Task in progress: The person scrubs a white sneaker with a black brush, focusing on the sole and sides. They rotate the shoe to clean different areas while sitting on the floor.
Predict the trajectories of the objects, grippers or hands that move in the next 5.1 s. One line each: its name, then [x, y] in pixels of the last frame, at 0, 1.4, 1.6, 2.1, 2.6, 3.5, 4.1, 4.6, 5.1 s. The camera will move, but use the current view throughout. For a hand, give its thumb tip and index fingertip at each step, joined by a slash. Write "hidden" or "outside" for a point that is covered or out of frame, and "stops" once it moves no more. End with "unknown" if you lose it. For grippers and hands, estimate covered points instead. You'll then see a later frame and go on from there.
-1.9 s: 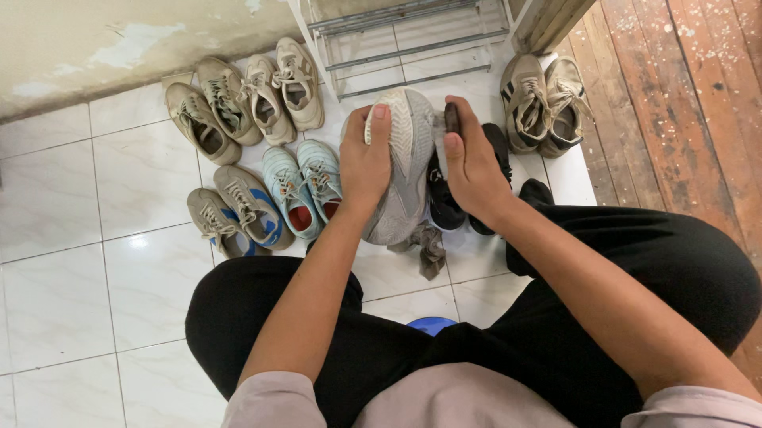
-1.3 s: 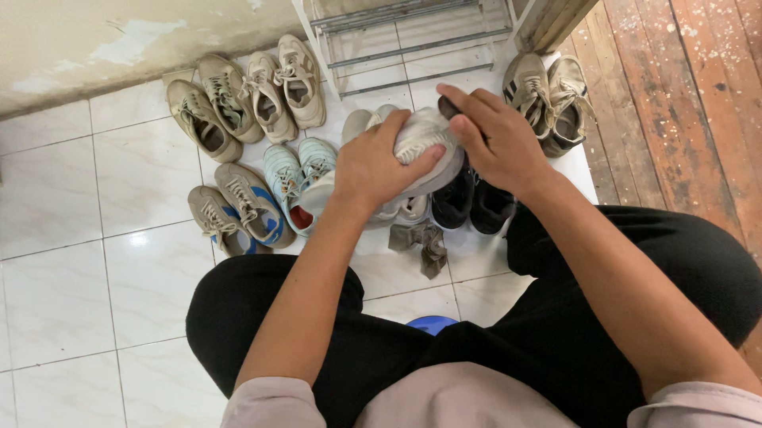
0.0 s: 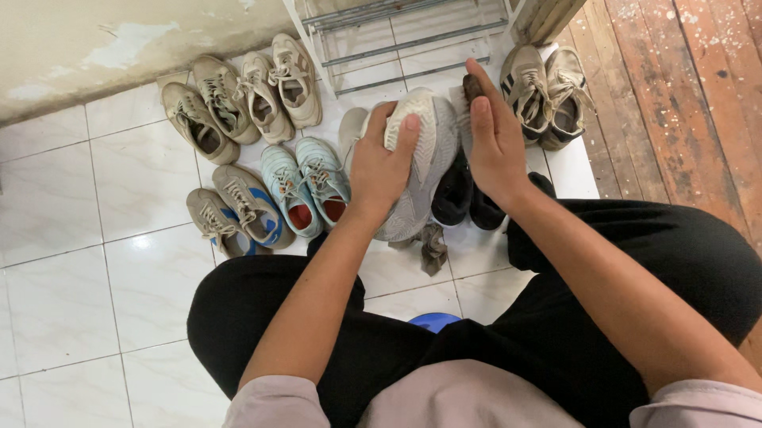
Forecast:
white sneaker: [417, 166] [398, 172] [404, 172] [413, 188] [384, 188] [401, 164] [460, 121] [442, 89] [441, 89]
black shoe brush: [470, 100] [451, 134] [461, 118] [452, 130] [448, 132] [463, 138] [602, 44] [528, 58] [453, 112]
left hand: [415, 119]/[402, 106] [379, 97]/[391, 110] [397, 109]/[393, 106] [450, 165]/[417, 140] [459, 197]/[418, 151] [450, 220]/[431, 117] [410, 167]/[389, 119] [421, 159]/[378, 127] [423, 156]/[384, 137]
right hand: [479, 102]/[472, 66] [452, 137]/[452, 105] [463, 121]/[466, 85] [449, 137]/[434, 101] [436, 137]/[431, 111] [434, 171]/[443, 147] [553, 58]/[576, 50] [505, 82]/[542, 25] [458, 130]/[443, 91]

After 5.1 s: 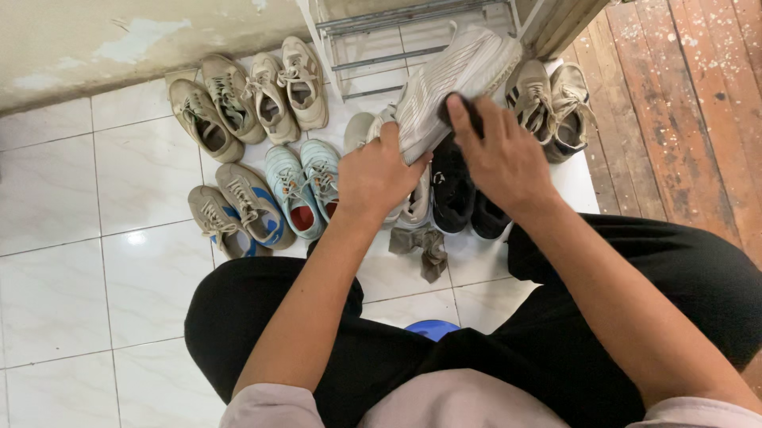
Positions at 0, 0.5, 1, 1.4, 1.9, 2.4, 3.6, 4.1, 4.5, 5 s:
black shoe brush: [462, 114] [459, 116] [531, 48] [448, 128] [534, 57] [469, 107] [533, 59] [460, 113] [537, 56] [448, 131]
right hand: [466, 132]/[453, 93] [454, 140]/[451, 97] [516, 80]/[521, 33] [447, 151]/[438, 109] [515, 86]/[526, 37] [463, 129]/[454, 91] [514, 84]/[530, 34] [458, 136]/[449, 95] [518, 82]/[535, 30] [450, 150]/[430, 113]

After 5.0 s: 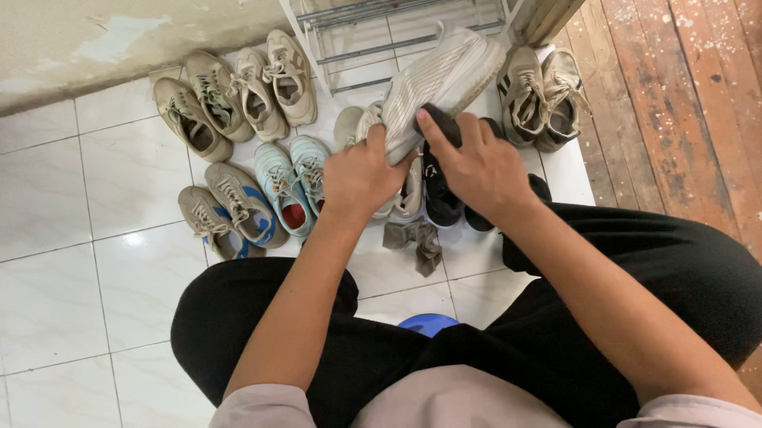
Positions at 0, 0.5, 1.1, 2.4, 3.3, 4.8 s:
black shoe brush: [439, 126] [530, 55] [514, 57] [479, 92] [492, 83] [523, 57]
left hand: [414, 155]/[379, 138] [418, 156]/[384, 138] [421, 154]/[386, 135] [427, 154]/[391, 140] [426, 155]/[392, 141] [432, 157]/[397, 143]
right hand: [441, 146]/[420, 109] [518, 78]/[526, 30] [503, 79]/[498, 40] [466, 121]/[471, 72] [476, 110]/[480, 62] [514, 83]/[511, 43]

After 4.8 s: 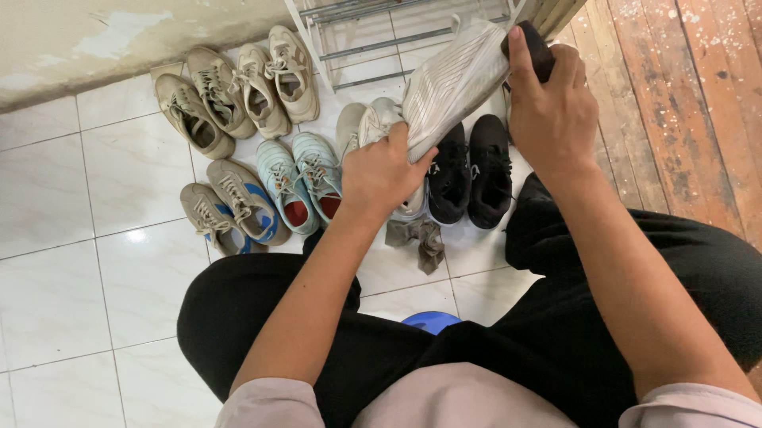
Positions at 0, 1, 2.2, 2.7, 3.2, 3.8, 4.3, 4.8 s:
white sneaker: [450, 90] [443, 95] [459, 83] [457, 90] [457, 93] [453, 93] [463, 164] [447, 138]
black shoe brush: [529, 51] [503, 78] [497, 86] [533, 68] [515, 75] [450, 135] [486, 124] [486, 129]
left hand: [436, 153]/[400, 138] [429, 156]/[396, 141] [436, 147]/[404, 136] [436, 152]/[406, 137] [436, 153]/[404, 142] [430, 153]/[398, 135] [434, 195]/[430, 155] [428, 149]/[378, 69]
right hand: [519, 78]/[516, 36] [489, 106]/[492, 58] [489, 102]/[478, 70] [516, 97]/[521, 54] [505, 96]/[497, 64] [448, 160]/[430, 123] [469, 143]/[488, 109] [450, 155]/[474, 121]

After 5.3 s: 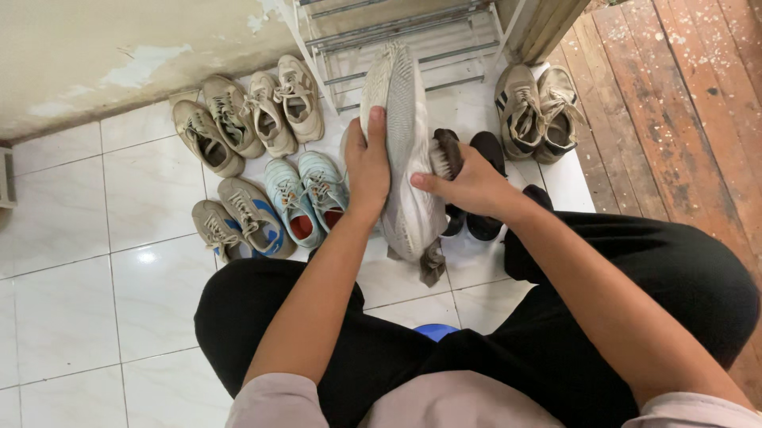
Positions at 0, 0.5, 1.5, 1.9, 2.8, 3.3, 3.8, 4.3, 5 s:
white sneaker: [402, 155] [397, 142] [376, 144] [399, 154] [398, 154] [393, 152] [411, 159] [404, 142] [407, 155]
black shoe brush: [444, 155] [438, 109] [419, 121] [438, 92] [446, 102] [428, 141] [460, 89] [453, 138] [458, 141]
left hand: [377, 110]/[382, 124] [380, 119]/[368, 121] [365, 111]/[334, 103] [403, 131]/[357, 113] [404, 130]/[364, 110] [401, 126]/[358, 108] [424, 143]/[384, 117] [407, 140]/[370, 109] [408, 140]/[376, 122]
right hand: [420, 180]/[426, 158] [436, 124]/[454, 83] [416, 133]/[435, 92] [436, 99]/[450, 58] [444, 111]/[459, 70] [419, 159]/[447, 109] [463, 99]/[467, 61] [459, 146]/[459, 112] [457, 154]/[470, 113]

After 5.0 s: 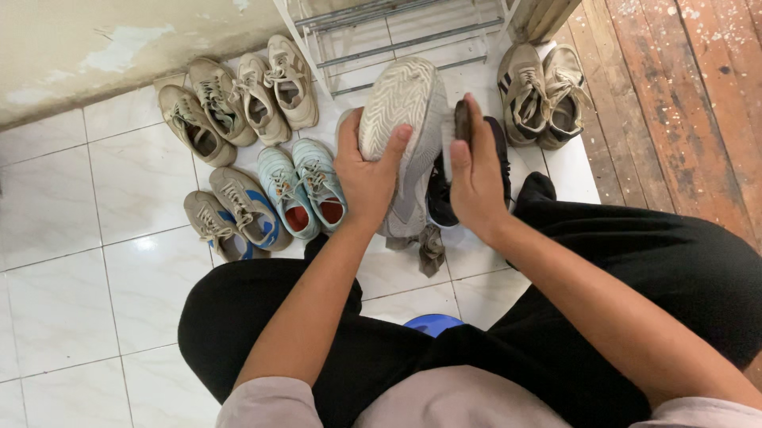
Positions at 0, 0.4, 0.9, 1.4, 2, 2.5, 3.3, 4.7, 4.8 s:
white sneaker: [405, 145] [416, 156] [395, 139] [419, 151] [394, 137] [425, 162] [417, 149] [386, 130] [388, 130]
black shoe brush: [458, 130] [474, 94] [439, 144] [474, 82] [431, 159] [482, 68] [480, 89] [427, 147] [423, 154]
left hand: [406, 129]/[373, 110] [419, 138]/[383, 117] [381, 111]/[359, 100] [419, 127]/[387, 108] [377, 106]/[360, 96] [426, 135]/[399, 113] [410, 121]/[387, 107] [366, 95]/[344, 84] [370, 97]/[346, 86]
right hand: [457, 144]/[470, 101] [474, 111]/[486, 67] [431, 164]/[456, 121] [471, 99]/[491, 53] [428, 170]/[447, 132] [482, 82]/[497, 38] [473, 106]/[493, 64] [419, 164]/[437, 122] [418, 171]/[434, 130]

